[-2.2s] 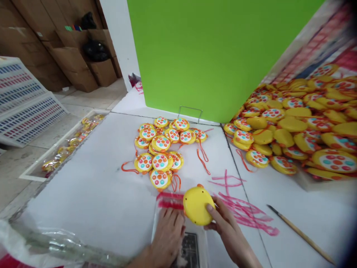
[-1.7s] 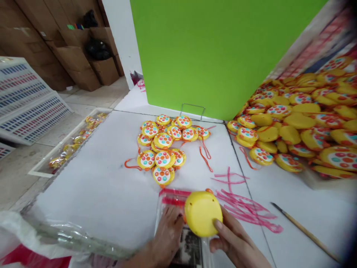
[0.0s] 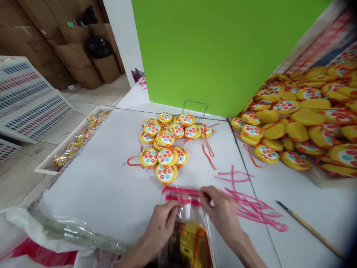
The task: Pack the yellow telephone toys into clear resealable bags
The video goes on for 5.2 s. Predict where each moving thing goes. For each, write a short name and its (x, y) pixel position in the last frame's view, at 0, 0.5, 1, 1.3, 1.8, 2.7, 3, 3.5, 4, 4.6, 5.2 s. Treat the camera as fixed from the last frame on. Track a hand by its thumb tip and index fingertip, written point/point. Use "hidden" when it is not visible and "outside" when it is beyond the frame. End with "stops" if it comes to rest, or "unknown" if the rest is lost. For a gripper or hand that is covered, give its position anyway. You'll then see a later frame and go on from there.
yellow telephone toy: (194, 243) (191, 245) (195, 242) (195, 242) (193, 237) (27, 128) hidden hidden hidden hidden hidden
yellow telephone toy: (167, 157) (167, 157) (167, 157) (167, 157) (167, 157) (164, 157) (182, 167) (202, 206) (205, 204) (190, 212) (185, 245)
clear resealable bag: (187, 232) (186, 233) (187, 234) (189, 236) (188, 234) (30, 128) hidden hidden hidden hidden hidden
clear resealable bag: hidden hidden hidden hidden hidden (185, 225) (185, 225) (190, 228) (190, 231) (185, 235) (184, 236)
pink adhesive backing strip: (185, 192) (183, 197) (265, 215) hidden hidden hidden hidden hidden hidden hidden hidden
left hand: (178, 208)/(184, 212) (179, 207)/(184, 214) (174, 205)/(176, 209) (174, 206)/(174, 209) (170, 206)/(170, 207) (113, 201)/(115, 193) (186, 219)/(190, 208) (183, 218)/(188, 212) (184, 219)/(189, 216) (170, 206)/(172, 207) (178, 211)/(180, 216)
right hand: (206, 194)/(202, 195) (181, 201)/(177, 204) (274, 213)/(276, 219) (248, 220)/(242, 200) (205, 208)/(206, 209) (172, 161)/(161, 157) (183, 172)/(184, 158) (205, 213)/(204, 200) (214, 210)/(204, 196) (201, 218)/(194, 199) (185, 213)/(183, 216)

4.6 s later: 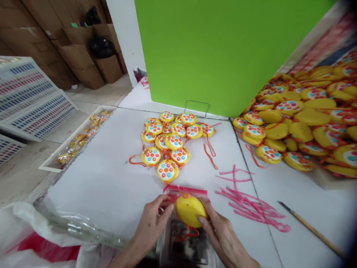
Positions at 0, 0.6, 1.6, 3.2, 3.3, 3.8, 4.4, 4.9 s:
yellow telephone toy: (191, 210) (186, 242) (191, 240) (44, 128) (49, 125) hidden hidden hidden
yellow telephone toy: (167, 170) (167, 170) (167, 170) (167, 170) (167, 170) (165, 171) (190, 189) (200, 221)
clear resealable bag: (186, 231) (185, 231) (190, 233) (45, 130) (38, 126) hidden hidden hidden
pink adhesive backing strip: hidden (183, 200) hidden hidden hidden (200, 168) stops
left hand: (171, 204)/(173, 205) (178, 208)/(181, 214) (176, 206)/(177, 210) (93, 188)/(91, 180) (129, 201)/(132, 196) (189, 218)/(193, 209) (187, 220)/(190, 208) (190, 227)/(192, 205)
right hand: (202, 216)/(195, 197) (186, 210)/(184, 214) unknown

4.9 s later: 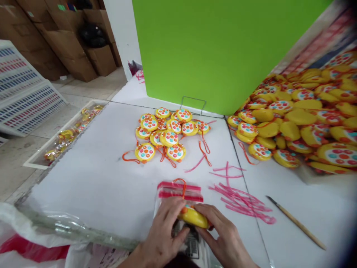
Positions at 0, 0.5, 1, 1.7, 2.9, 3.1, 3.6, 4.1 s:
yellow telephone toy: (194, 217) (191, 224) (208, 203) (204, 227) (189, 241) (189, 243) (190, 242) (189, 237)
clear resealable bag: (181, 226) (181, 226) (183, 226) (180, 225) (182, 229) stops
pink adhesive backing strip: hidden hidden hidden hidden (182, 195) (183, 196) (215, 197) (223, 215)
left hand: (184, 224)/(187, 202) (189, 229)/(194, 215) (177, 211)/(182, 202) (185, 216)/(189, 216) (177, 202)/(180, 205) (176, 207)/(183, 214) (174, 206)/(177, 213) (174, 207)/(174, 209)
right hand: (199, 223)/(193, 209) (193, 226)/(189, 217) (219, 204)/(215, 191) (216, 224)/(205, 211) (187, 209)/(186, 214) (180, 204)/(175, 207) (226, 195)/(224, 195) (240, 213)/(234, 211)

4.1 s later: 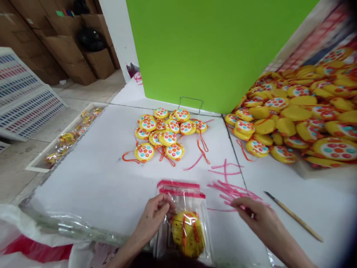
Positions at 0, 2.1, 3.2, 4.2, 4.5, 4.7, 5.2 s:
yellow telephone toy: (175, 151) (175, 151) (189, 160) (202, 229) (196, 198) (181, 204) (180, 212)
clear resealable bag: hidden (184, 213) (184, 213) (182, 221) (184, 225) (183, 225) (176, 226)
pink adhesive backing strip: (221, 210) (213, 209) (213, 209) hidden hidden hidden hidden
left hand: (172, 203)/(173, 206) (182, 213)/(183, 208) (177, 213)/(184, 212) (181, 211)/(187, 208) (181, 216)/(185, 219) (177, 220)/(181, 225) (163, 199)/(165, 207)
right hand: (237, 207)/(231, 206) (179, 169)/(176, 159) (192, 170)/(182, 157) (210, 234)/(203, 219) (202, 208)/(202, 190) (187, 210)/(188, 194) (191, 210)/(185, 194)

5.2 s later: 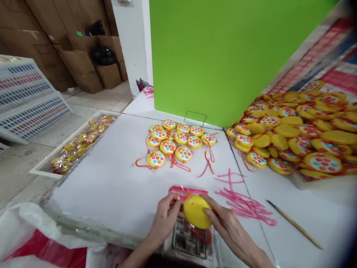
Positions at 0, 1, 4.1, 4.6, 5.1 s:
yellow telephone toy: (198, 211) (209, 241) hidden hidden hidden
yellow telephone toy: (184, 153) (184, 153) (198, 170) (206, 186) (209, 195)
left hand: (182, 200)/(184, 208) (197, 207)/(201, 212) unknown
right hand: (209, 209)/(200, 197) (210, 195)/(205, 197) (203, 176)/(201, 166) (211, 190)/(210, 181) (213, 204)/(211, 192)

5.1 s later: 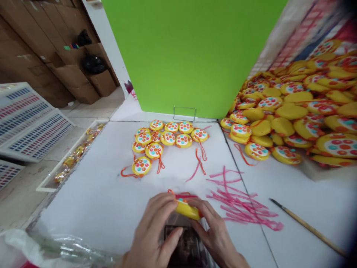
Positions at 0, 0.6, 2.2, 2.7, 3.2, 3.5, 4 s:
yellow telephone toy: (186, 209) (191, 210) (181, 213) (188, 219) (186, 251) (187, 254) (189, 249)
clear resealable bag: (183, 234) (183, 234) (172, 224) (177, 244) (178, 241) (180, 243) (183, 241)
pink adhesive backing strip: hidden hidden hidden hidden (178, 207) (178, 205) (174, 200)
left hand: (176, 232)/(176, 209) (185, 212)/(192, 202) (182, 231)/(186, 229) (168, 210)/(170, 215) (172, 213)/(177, 217) (174, 213)/(180, 220) (175, 213)/(181, 217)
right hand: (195, 217)/(189, 204) (193, 217)/(190, 208) (189, 221)/(186, 202) (198, 223)/(192, 202) (184, 217)/(180, 221) (177, 211)/(173, 213) (192, 203)/(188, 205)

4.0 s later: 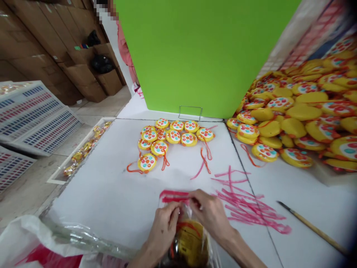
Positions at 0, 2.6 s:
yellow telephone toy: (189, 139) (188, 166)
right hand: (196, 199)/(191, 201) (189, 170)/(186, 158)

